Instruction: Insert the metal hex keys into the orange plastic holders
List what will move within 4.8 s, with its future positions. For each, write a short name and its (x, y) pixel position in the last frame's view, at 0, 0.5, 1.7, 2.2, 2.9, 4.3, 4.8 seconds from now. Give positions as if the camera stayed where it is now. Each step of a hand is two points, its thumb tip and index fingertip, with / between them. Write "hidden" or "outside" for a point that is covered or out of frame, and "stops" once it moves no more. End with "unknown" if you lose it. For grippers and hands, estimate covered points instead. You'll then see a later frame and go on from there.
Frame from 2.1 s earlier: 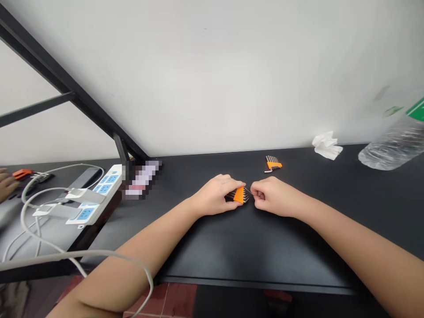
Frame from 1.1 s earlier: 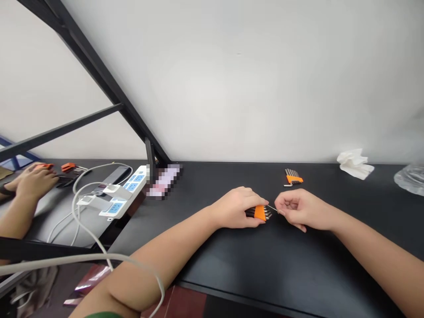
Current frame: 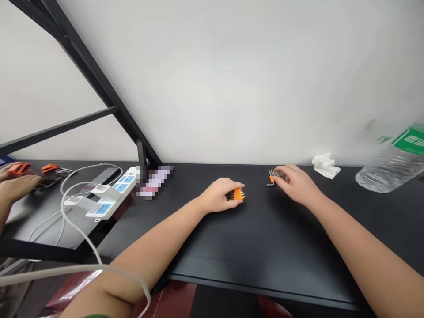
orange hex key holder: (238, 194) (229, 183) (226, 179) stops
orange hex key holder: (273, 178) hidden (249, 197) (246, 193) (245, 197) (246, 201) (244, 197)
bunch of metal hex keys: (273, 174) (256, 195) (242, 197) (240, 194) (240, 198) (246, 202) (250, 194)
left hand: (242, 202)/(245, 188) (232, 190)/(235, 174) (253, 208)/(252, 191) (249, 206)/(248, 189) (247, 209)/(250, 190) (252, 216)/(248, 198) (249, 209)/(246, 193)
right hand: (272, 180)/(272, 176) (263, 197)/(264, 199) (252, 184)/(253, 184) (251, 188)/(249, 193) (252, 193)/(249, 198) (250, 203)/(249, 214) (250, 197)/(254, 207)

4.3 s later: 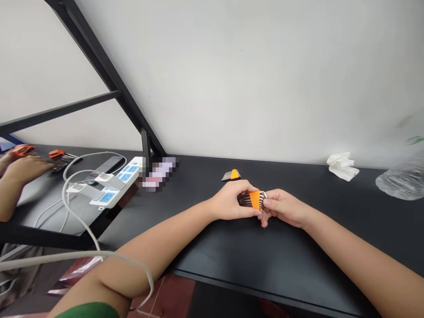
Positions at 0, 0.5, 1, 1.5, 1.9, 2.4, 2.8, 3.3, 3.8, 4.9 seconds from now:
orange hex key holder: (255, 200) (253, 195) (253, 191) (246, 190) (247, 193) (247, 193) (247, 193) (247, 194) (247, 193) (245, 189)
bunch of metal hex keys: (255, 201) (260, 192) (260, 188) (270, 186) (274, 187) (273, 188) (276, 188) (276, 192) (272, 193) (268, 194)
left hand: (261, 216)/(258, 196) (259, 209)/(255, 191) (260, 204)/(254, 188) (254, 202)/(248, 189) (252, 203)/(248, 192) (252, 204)/(248, 193) (252, 204)/(248, 192) (251, 204)/(248, 191) (252, 204)/(249, 190) (248, 199)/(247, 186)
right hand: (260, 202)/(258, 213) (261, 196)/(264, 207) (263, 180)/(267, 197) (274, 172)/(281, 188) (273, 174)/(285, 187) (275, 179)/(284, 190) (282, 178)/(290, 186) (285, 194)/(275, 187) (274, 198)/(275, 193) (277, 192)/(277, 195)

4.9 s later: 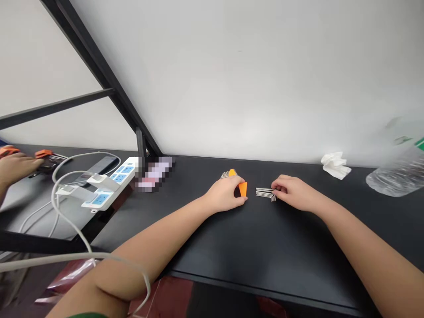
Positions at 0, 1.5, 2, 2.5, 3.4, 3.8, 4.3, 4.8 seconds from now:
bunch of metal hex keys: (266, 193) (265, 195) (259, 194) (259, 195) (259, 194) (257, 194) (261, 194) (263, 193)
right hand: (274, 191)/(274, 194) (268, 198)/(269, 196) (265, 202)/(264, 205) (265, 203)/(266, 208) (274, 203)/(277, 208) (267, 197)/(269, 205) (267, 197)/(264, 192) (268, 195)/(265, 192)

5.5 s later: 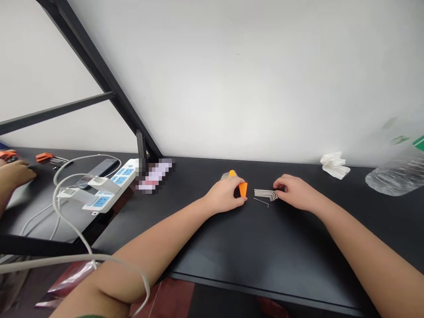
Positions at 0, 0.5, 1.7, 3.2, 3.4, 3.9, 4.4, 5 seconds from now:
large metal hex key: hidden (262, 180) (257, 187) hidden hidden hidden hidden hidden
left hand: (246, 199)/(245, 184) (248, 199)/(246, 183) (254, 206)/(254, 193) (251, 200)/(248, 185) (250, 201)/(249, 186) (254, 205)/(253, 190) (253, 201)/(251, 185) (248, 197)/(246, 183)
right hand: (280, 191)/(275, 191) (275, 182)/(270, 184) (264, 191)/(254, 188) (270, 185)/(263, 188) (270, 187)/(263, 190) (266, 188)/(264, 191) (270, 188)/(270, 191) (282, 194)/(283, 194)

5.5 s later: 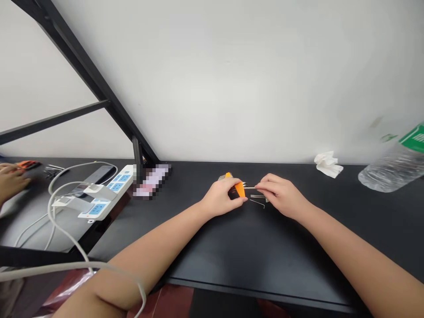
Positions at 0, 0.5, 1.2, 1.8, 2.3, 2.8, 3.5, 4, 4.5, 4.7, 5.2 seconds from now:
medium metal hex key: hidden hidden (265, 194) (251, 189) hidden hidden hidden hidden hidden hidden hidden
small metal hex key: hidden hidden hidden hidden hidden hidden (265, 191) (251, 191) stops
right hand: (262, 189)/(256, 192) (262, 193)/(259, 192) (276, 197)/(275, 198) (262, 189)/(259, 194) (256, 198)/(248, 200) (271, 196)/(271, 198) (275, 197)/(275, 197) (261, 192)/(257, 196) stops

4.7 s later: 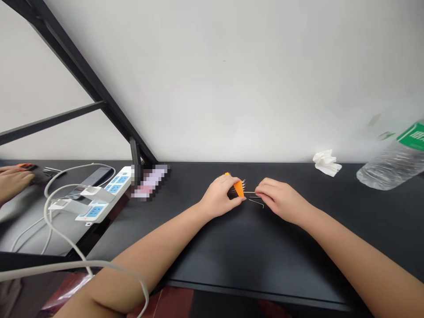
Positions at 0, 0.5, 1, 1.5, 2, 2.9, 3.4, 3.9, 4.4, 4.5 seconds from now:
thin metal hex key: (255, 197) (255, 197) (255, 197) (255, 197) (263, 194) (250, 195) (250, 189) hidden hidden hidden
thinnest metal hex key: (256, 202) (256, 202) (256, 202) (256, 202) (256, 202) (256, 202) (256, 202) (250, 199) (252, 193) (249, 193)
right hand: (260, 193)/(255, 197) (261, 192)/(255, 196) (252, 198)/(246, 201) (264, 192)/(264, 193) (272, 200)/(272, 202) (259, 195)/(254, 199) (256, 191)/(252, 189) (254, 198)/(259, 202) (263, 201)/(262, 204) (260, 197)/(260, 201)

